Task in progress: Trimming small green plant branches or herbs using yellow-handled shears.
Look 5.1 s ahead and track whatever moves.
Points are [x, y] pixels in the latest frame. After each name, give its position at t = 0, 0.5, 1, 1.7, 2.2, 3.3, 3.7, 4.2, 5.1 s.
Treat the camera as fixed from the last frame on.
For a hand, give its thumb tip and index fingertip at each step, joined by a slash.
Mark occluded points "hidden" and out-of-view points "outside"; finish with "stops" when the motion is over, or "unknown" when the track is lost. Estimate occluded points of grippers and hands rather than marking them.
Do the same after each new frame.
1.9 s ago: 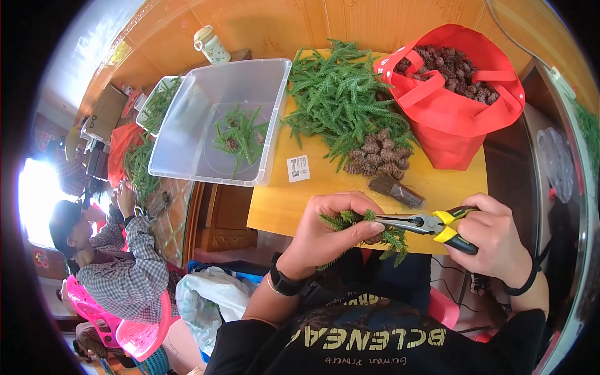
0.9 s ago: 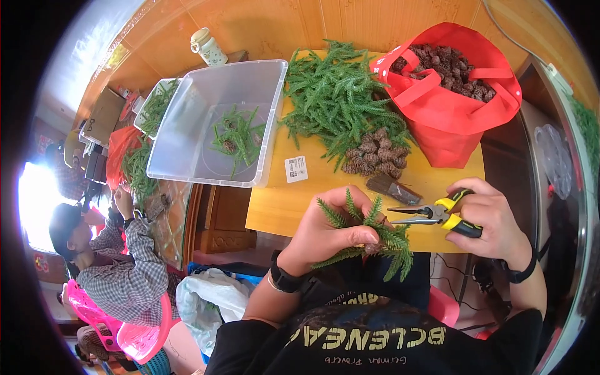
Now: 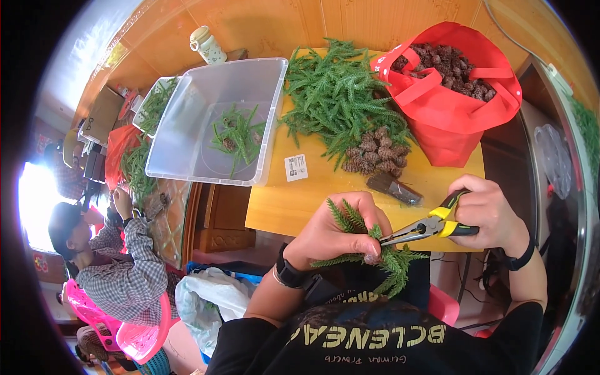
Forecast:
yellow and black needle-nose pliers: [435, 225] [442, 220] [436, 220] [430, 222] [430, 219] [430, 219] [430, 223] [429, 229] [459, 197]
green sprig ring with pine cone: [373, 250] [370, 236] [369, 206] [362, 194] [363, 194] [364, 240] [365, 245] [367, 254] [307, 213]
left hand: [377, 253]/[368, 228] [377, 248]/[362, 226] [375, 223]/[364, 213] [363, 223]/[365, 208] [369, 214]/[369, 206] [368, 230]/[353, 208] [363, 241]/[356, 212] [367, 255]/[365, 234] [318, 207]/[308, 180]
right hand: [450, 229]/[466, 223] [451, 235]/[464, 225] [445, 245]/[455, 234] [433, 245]/[443, 234] [436, 238]/[447, 231] [438, 252]/[444, 229] [438, 252]/[457, 234] [436, 256]/[456, 235] [465, 216]/[472, 208]

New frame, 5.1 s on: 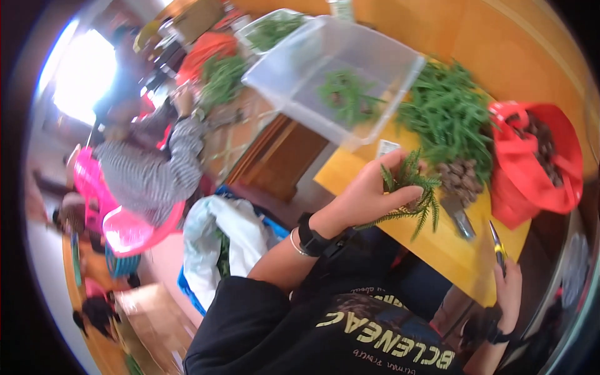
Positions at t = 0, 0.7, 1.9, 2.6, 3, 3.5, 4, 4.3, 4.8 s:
green sprig ring with pine cone: [411, 192] [388, 166] [355, 105] stops
left hand: [414, 193]/[416, 167] [385, 160]/[388, 139] [494, 192]/[498, 185] [467, 193]/[466, 187] [453, 170]/[463, 174] [488, 149]/[489, 144] [480, 131]/[481, 130] [494, 145]/[494, 140] [481, 166]/[484, 161]
right hand: [495, 268]/[503, 265] [492, 271]/[501, 262] [422, 231]/[427, 197] [429, 224]/[433, 197] [430, 213]/[433, 199] [421, 222]/[442, 205] [419, 218]/[442, 198] [421, 222]/[441, 208] [441, 221]/[457, 211]

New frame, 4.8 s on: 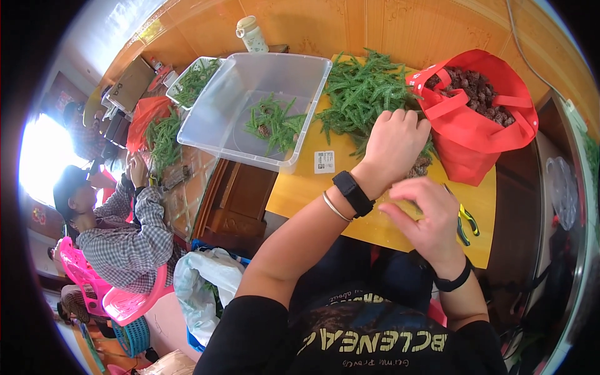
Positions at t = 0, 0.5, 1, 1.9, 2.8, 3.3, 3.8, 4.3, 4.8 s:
left hand: [415, 139]/[416, 133] [394, 150]/[403, 144] [398, 164]/[405, 157] [389, 173]/[391, 165] [392, 194]/[392, 186] [388, 179]/[390, 171] [381, 201]/[391, 194] [439, 209]/[442, 195] [375, 131]/[380, 127]
right hand: [382, 209]/[394, 195] [364, 210]/[365, 196] [366, 176]/[372, 175] [375, 181]/[370, 165] [385, 191]/[371, 177] [378, 207]/[374, 193] [375, 229]/[365, 189] [367, 255]/[357, 209] [433, 366]/outside

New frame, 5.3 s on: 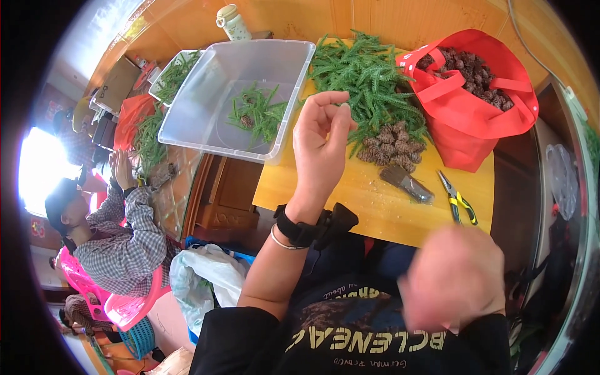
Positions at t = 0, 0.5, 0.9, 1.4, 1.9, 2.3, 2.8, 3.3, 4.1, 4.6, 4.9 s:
green fir sprig: hidden hidden hidden hidden hidden hidden [360, 122] [366, 124] [389, 178] [394, 180] [399, 190]
left hand: [346, 110]/[346, 100] [337, 84]/[340, 76] [381, 111]/[382, 97] [369, 126]/[367, 111] [437, 264]/[446, 239] [431, 247]/[442, 222] [355, 129]/[359, 115] [361, 126]/[358, 122] [365, 173]/[378, 173] [389, 196]/[371, 156] [396, 207]/[400, 161]
right hand: [404, 312]/[401, 292] [334, 236]/[340, 207] [335, 237]/[338, 205] [365, 217]/[367, 181] [483, 160]/[489, 148] [455, 155]/[462, 147] [430, 200]/[432, 193] [424, 198]/[428, 184] [421, 178]/[415, 155] [422, 181]/[418, 156] [413, 191]/[411, 164]

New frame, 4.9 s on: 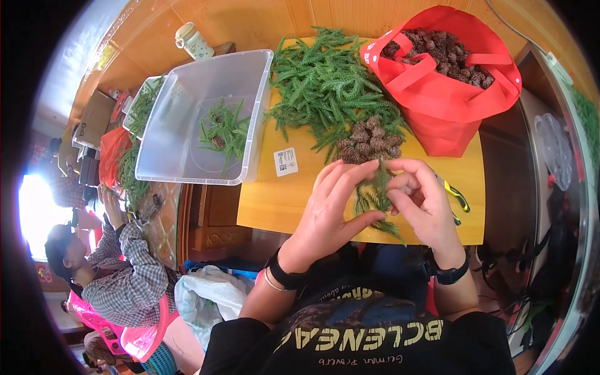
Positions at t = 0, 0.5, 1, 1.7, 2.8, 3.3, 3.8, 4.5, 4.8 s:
yellow and black needle-nose pliers: [448, 189] [448, 189] [448, 189] [448, 189] [448, 189] [448, 189] [448, 189] [460, 195] [441, 202]
green fir sprig: [378, 195] [371, 207] [370, 211] [375, 212] [372, 208] [386, 210] [388, 206] [378, 195] [379, 198]
left hand: [377, 212]/[374, 165] [363, 197]/[362, 184] [368, 200]/[369, 184] [371, 194]/[371, 180] [368, 193]/[361, 181] [382, 219]/[373, 211] [370, 205]/[363, 196] [359, 188]/[347, 179] [367, 189]/[355, 181]
right hand: [394, 193]/[388, 165] [393, 211]/[392, 182] [396, 203]/[394, 192] [390, 190]/[385, 188] [393, 209]/[401, 198] [403, 220]/[412, 220] [444, 205]/[461, 178] [461, 221]/[460, 216] [439, 236]/[441, 242]

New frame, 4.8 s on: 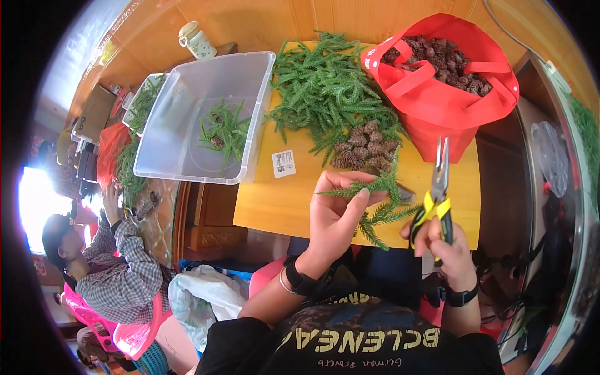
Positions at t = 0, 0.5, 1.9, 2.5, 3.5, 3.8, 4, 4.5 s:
yellow and black needle-nose pliers: [437, 202] [401, 203] [394, 202] [434, 185] stops
green fir sprig: [375, 202] [373, 199] [370, 207] [371, 208] [346, 208] [346, 207] [348, 208] [333, 205]
left hand: [363, 192]/[352, 184] [364, 201]/[353, 193] [360, 208]/[352, 203] [356, 202]/[349, 197] [333, 191]/[328, 182] [338, 189]/[331, 181] [340, 190]/[334, 182] [327, 188]/[320, 177]
right hand: [434, 240]/[436, 246] [394, 244]/[402, 237] [405, 235]/[406, 214] [424, 214]/[432, 208] [383, 202]/[378, 183] [369, 217]/[364, 185] [371, 218]/[368, 186] [401, 193]/[400, 185]

